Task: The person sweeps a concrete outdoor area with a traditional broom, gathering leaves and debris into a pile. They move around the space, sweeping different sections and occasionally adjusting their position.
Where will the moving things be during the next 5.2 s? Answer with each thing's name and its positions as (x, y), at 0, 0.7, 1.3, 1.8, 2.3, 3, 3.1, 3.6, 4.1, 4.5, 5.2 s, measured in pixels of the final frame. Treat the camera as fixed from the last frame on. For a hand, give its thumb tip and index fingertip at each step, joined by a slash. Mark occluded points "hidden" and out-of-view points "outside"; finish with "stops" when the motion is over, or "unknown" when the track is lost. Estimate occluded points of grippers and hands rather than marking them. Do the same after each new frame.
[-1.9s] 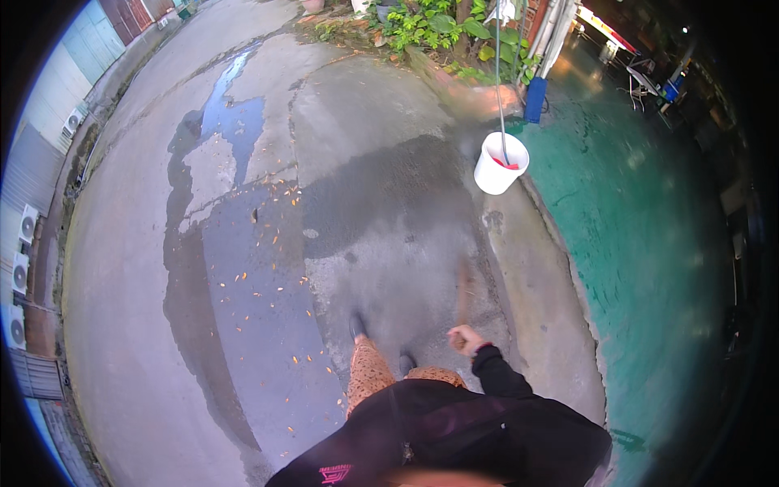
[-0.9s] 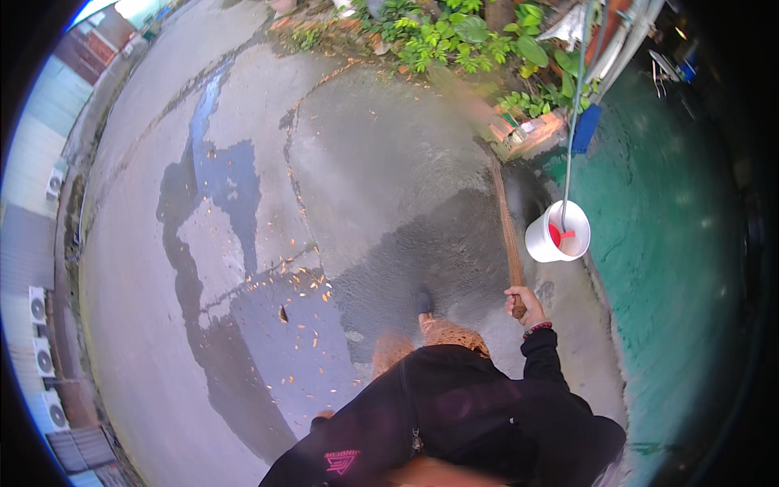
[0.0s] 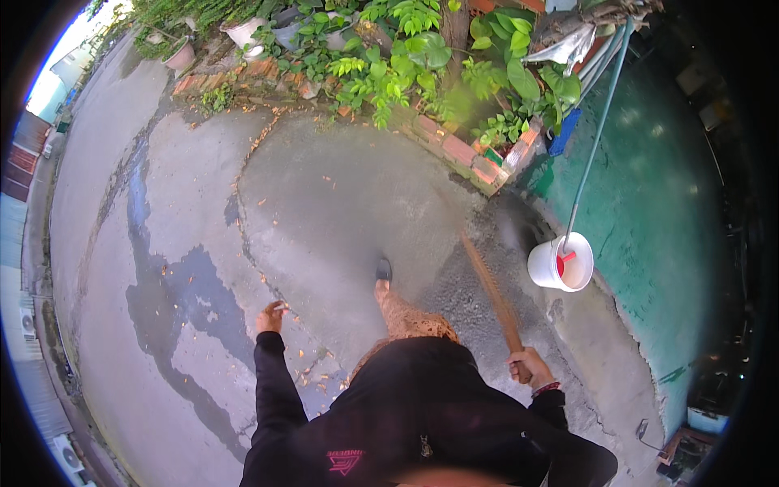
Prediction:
brown stick broom: (489, 285) (402, 190) (403, 196) (264, 180) (350, 142) (349, 145) (321, 159) (334, 140) (345, 128) (285, 148) (296, 126)
left hand: (281, 315)/(282, 308) (308, 275)/(308, 273) (413, 243)/(409, 245) (283, 204)/(279, 207) (356, 159)/(355, 162) (351, 170)/(348, 173) (331, 181)/(330, 183) (342, 157)/(344, 159) (350, 148)/(351, 150) (312, 152)/(310, 156) (316, 140)/(313, 144)
right hand: (505, 361)/(509, 361) (410, 258)/(413, 257) (370, 258)/(368, 261) (271, 212)/(276, 215) (335, 189)/(345, 189) (320, 190)/(327, 198) (315, 208)/(328, 209) (327, 181)/(342, 180) (337, 177)/(349, 178) (322, 166)/(330, 166) (312, 161)/(319, 162)

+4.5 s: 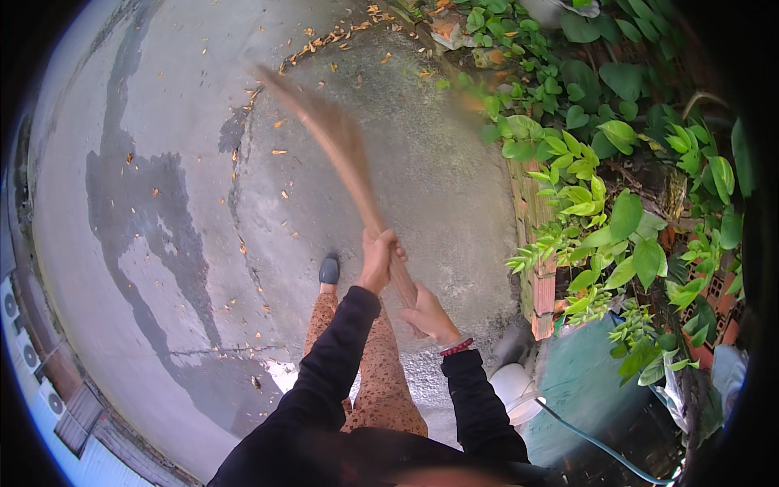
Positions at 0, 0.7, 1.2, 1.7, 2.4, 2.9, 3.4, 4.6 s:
brown stick broom: (354, 180) (401, 155) (323, 150) (350, 66) (394, 34) (380, 18) (323, 2) (314, 2)
left hand: (397, 235)/(389, 230) (420, 252)/(409, 238) (308, 217)/(309, 214) (356, 125)/(357, 121) (409, 85)/(406, 84) (396, 76)/(391, 75) (357, 32)/(345, 34) (351, 28)/(326, 33)
right hand: (400, 312)/(409, 294) (392, 331)/(399, 312) (256, 266)/(262, 266) (300, 183)/(311, 176) (376, 134)/(389, 130) (357, 117)/(361, 118) (342, 60)/(344, 63) (341, 53)/(345, 54)

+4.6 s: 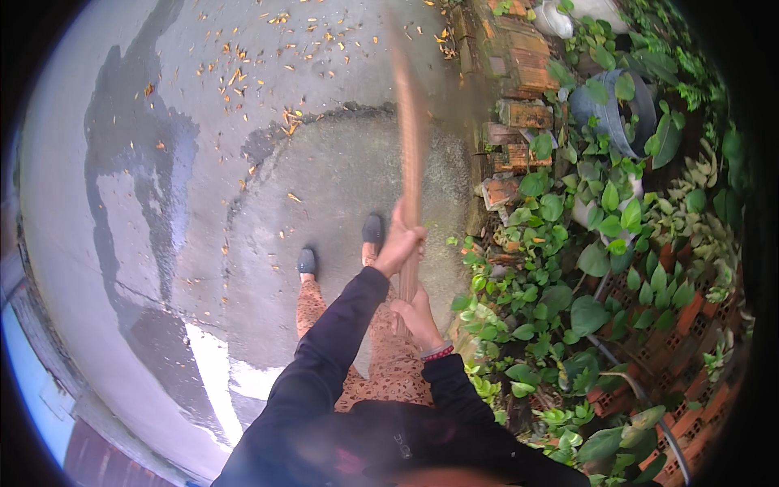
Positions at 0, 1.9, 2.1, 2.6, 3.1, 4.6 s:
brown stick broom: (411, 164) (334, 407) (280, 326) (290, 383) (352, 403) (197, 392)
left hand: (421, 230)/(399, 196) (363, 388)/(363, 386) (323, 313)/(316, 310) (329, 389)/(322, 384) (344, 389)/(349, 390) (212, 401)/(214, 390)
right hand: (395, 293)/(398, 278) (368, 416)/(371, 415) (335, 368)/(338, 368) (338, 405)/(339, 395) (260, 368)/(257, 360) (196, 372)/(198, 365)

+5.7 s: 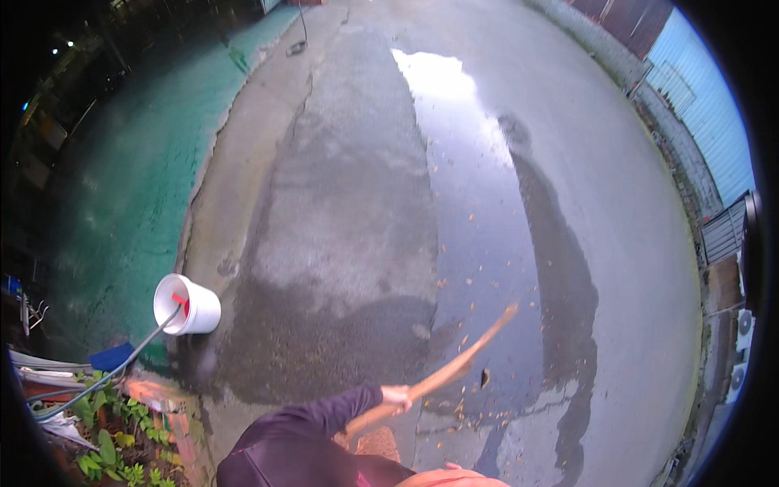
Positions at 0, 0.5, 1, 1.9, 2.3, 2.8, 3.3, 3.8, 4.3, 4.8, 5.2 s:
brown stick broom: (444, 374) (329, 295) (320, 199) (317, 94) (305, 67) (337, 11) outside outside outside outside outside
left hand: (408, 407)/(410, 402) (328, 330)/(323, 331) (246, 250)/(246, 256) (296, 91)/(300, 93) (296, 65)/(298, 64) (332, 10)/(333, 11) outside outside outside outside outside
right hand: (442, 466)/(439, 460) (540, 392)/(546, 385) outside outside outside (441, 56)/(443, 59) outside (409, 22)/(409, 25) outside (404, 4)/(405, 7) outside/(420, 1)

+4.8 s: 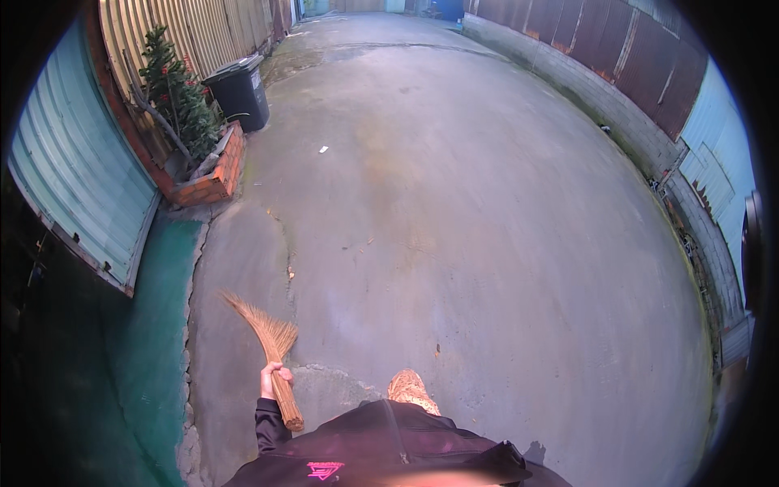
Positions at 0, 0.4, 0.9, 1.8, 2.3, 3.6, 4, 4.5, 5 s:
brown stick broom: (275, 357) (339, 253) (352, 179) (375, 111) (356, 103) (357, 122) (312, 113) (330, 127) (281, 123)
small white rectangular wrapper: (324, 149) (324, 149) (324, 149) (324, 149) (324, 149) (406, 161) (464, 250) stops
left hand: (278, 362)/(276, 371) (343, 254)/(342, 260) (363, 179)/(365, 181) (374, 111)/(375, 112) (358, 101)/(359, 103) (362, 118)/(364, 119) (326, 108)/(322, 113) (334, 116)/(336, 122) (329, 121)/(329, 125)
right hand: (472, 439)/(471, 437) (494, 325)/(493, 326) (464, 165)/(462, 163) (449, 34)/(444, 33) (401, 28)/(403, 24) (366, 98)/(368, 103) (337, 109)/(338, 109) (341, 103)/(340, 110) (301, 120)/(301, 121)

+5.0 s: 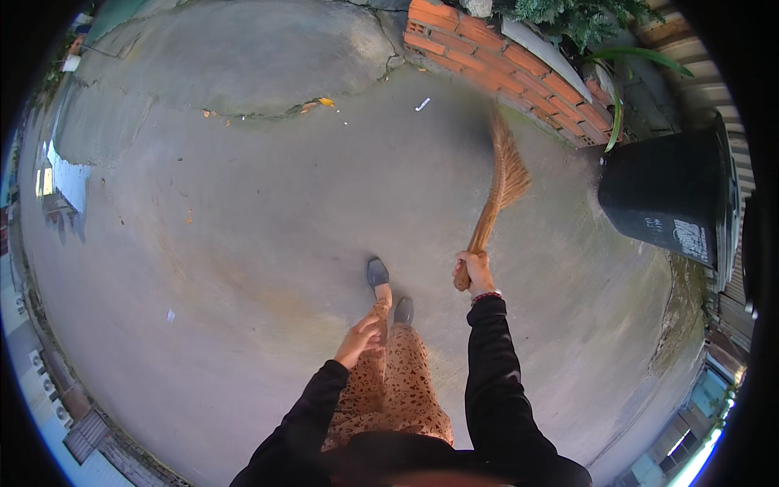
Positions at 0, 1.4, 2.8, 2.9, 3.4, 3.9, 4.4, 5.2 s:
brown stick broom: (495, 197) (380, 166) (270, 212) (247, 252) (159, 222) (172, 192) (174, 170) (109, 202)
thin white strip of litter: (422, 105) (224, 167) (178, 184) (178, 184) (108, 223) (141, 212) stops
yellow fallen leaf: (326, 101) (326, 101) (326, 101) (326, 101) (224, 149) (163, 192) (138, 190) (138, 190)
left hand: (375, 328)/(377, 319) (373, 289)/(375, 287) (297, 270)/(304, 254) (264, 286)/(272, 273) (175, 246)/(175, 238) (189, 207)/(191, 205) (191, 182)/(196, 192) (117, 210)/(123, 212)
right hand: (457, 261)/(462, 259) (399, 253)/(403, 239) (257, 326)/(258, 330) (230, 337)/(231, 340) (170, 305)/(176, 295) (183, 255)/(192, 245) (158, 227)/(176, 221) (100, 242)/(111, 236)

